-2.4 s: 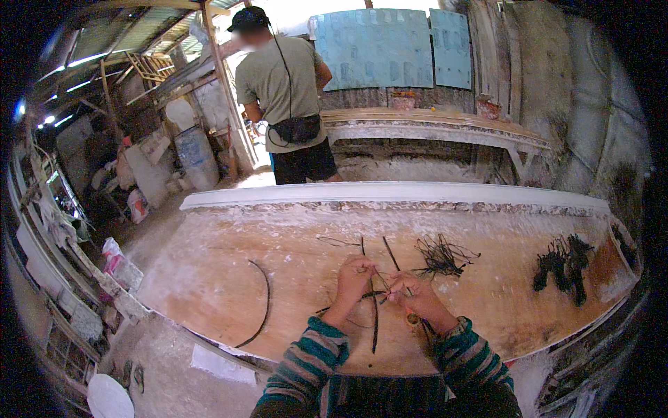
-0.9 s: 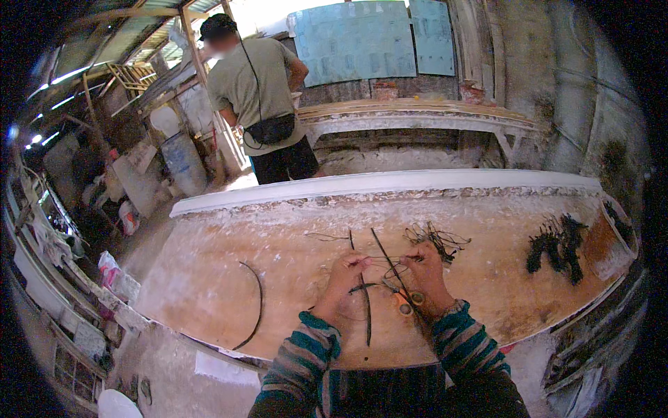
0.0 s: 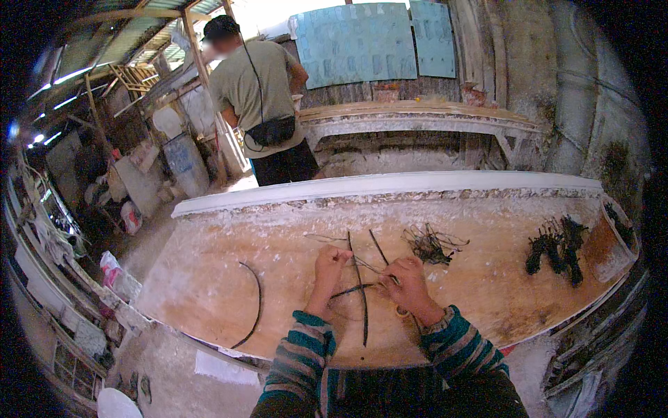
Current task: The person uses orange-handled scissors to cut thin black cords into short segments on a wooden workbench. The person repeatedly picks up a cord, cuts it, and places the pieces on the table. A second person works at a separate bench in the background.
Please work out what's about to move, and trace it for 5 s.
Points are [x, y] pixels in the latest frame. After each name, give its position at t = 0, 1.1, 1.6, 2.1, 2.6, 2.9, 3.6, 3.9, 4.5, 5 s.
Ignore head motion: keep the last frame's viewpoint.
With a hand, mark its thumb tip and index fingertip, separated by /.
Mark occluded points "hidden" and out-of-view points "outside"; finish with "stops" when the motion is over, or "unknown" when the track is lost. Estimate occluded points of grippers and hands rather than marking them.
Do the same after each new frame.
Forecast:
flat black cord strip: [361, 287] [373, 268] [363, 252] [360, 251] [360, 249] [363, 246] stops
left hand: [348, 254]/[346, 255] [363, 265]/[365, 260] [348, 255]/[349, 249] [342, 255]/[345, 247] [340, 254]/[341, 248] [335, 253]/[338, 247] [330, 250]/[331, 246] [328, 249]/[329, 246] [321, 250]/[324, 242] [315, 245]/[317, 238]
right hand: [382, 278]/[386, 277] [378, 278]/[380, 269] [399, 260]/[399, 267] [418, 253]/[417, 250] [430, 241]/[427, 241] [431, 241]/[428, 235] [424, 246]/[422, 244] [425, 245]/[421, 242] [420, 251]/[419, 244] [418, 252]/[419, 249]

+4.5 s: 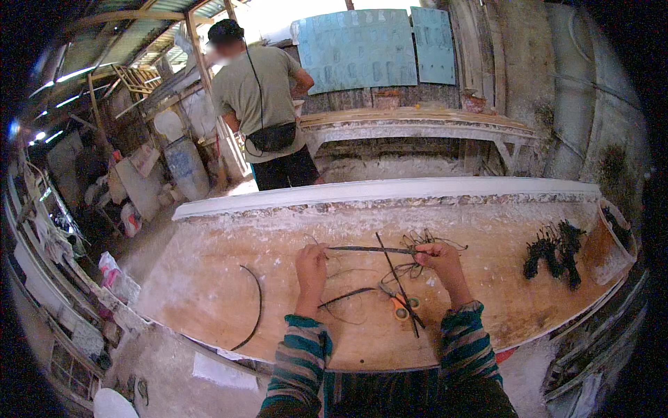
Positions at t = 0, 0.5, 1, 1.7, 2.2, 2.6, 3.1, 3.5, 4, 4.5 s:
flat black cord strip: [369, 249] [366, 249] [372, 244] [369, 211] [346, 256] [347, 260] [354, 252] [349, 250] [350, 249] [354, 254]
left hand: [321, 254]/[325, 246] [316, 249]/[318, 242] [322, 255]/[325, 248] [368, 268]/[367, 269] [370, 272]/[373, 270] [379, 274]/[378, 270] [379, 271]/[377, 273] [370, 267]/[370, 271] [372, 267]/[372, 271] [381, 274]/[381, 276]
right hand: [420, 255]/[418, 249] [417, 256]/[418, 254] [445, 236]/[445, 238] [416, 250]/[416, 252] [388, 275]/[389, 273] [388, 274]/[389, 273] [387, 277]/[389, 275] [386, 274]/[383, 271] [386, 280]/[381, 269] [390, 273]/[390, 273]

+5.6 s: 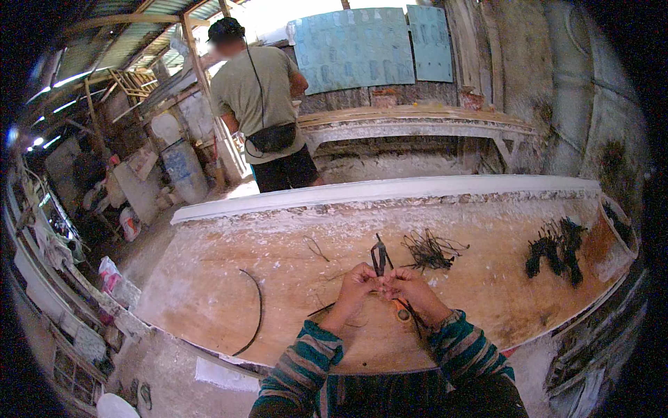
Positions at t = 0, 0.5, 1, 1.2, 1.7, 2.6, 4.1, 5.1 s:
flat black cord strip: [379, 258] [381, 249] [373, 249] [374, 245] [379, 248] [367, 258] [386, 255] [391, 265]

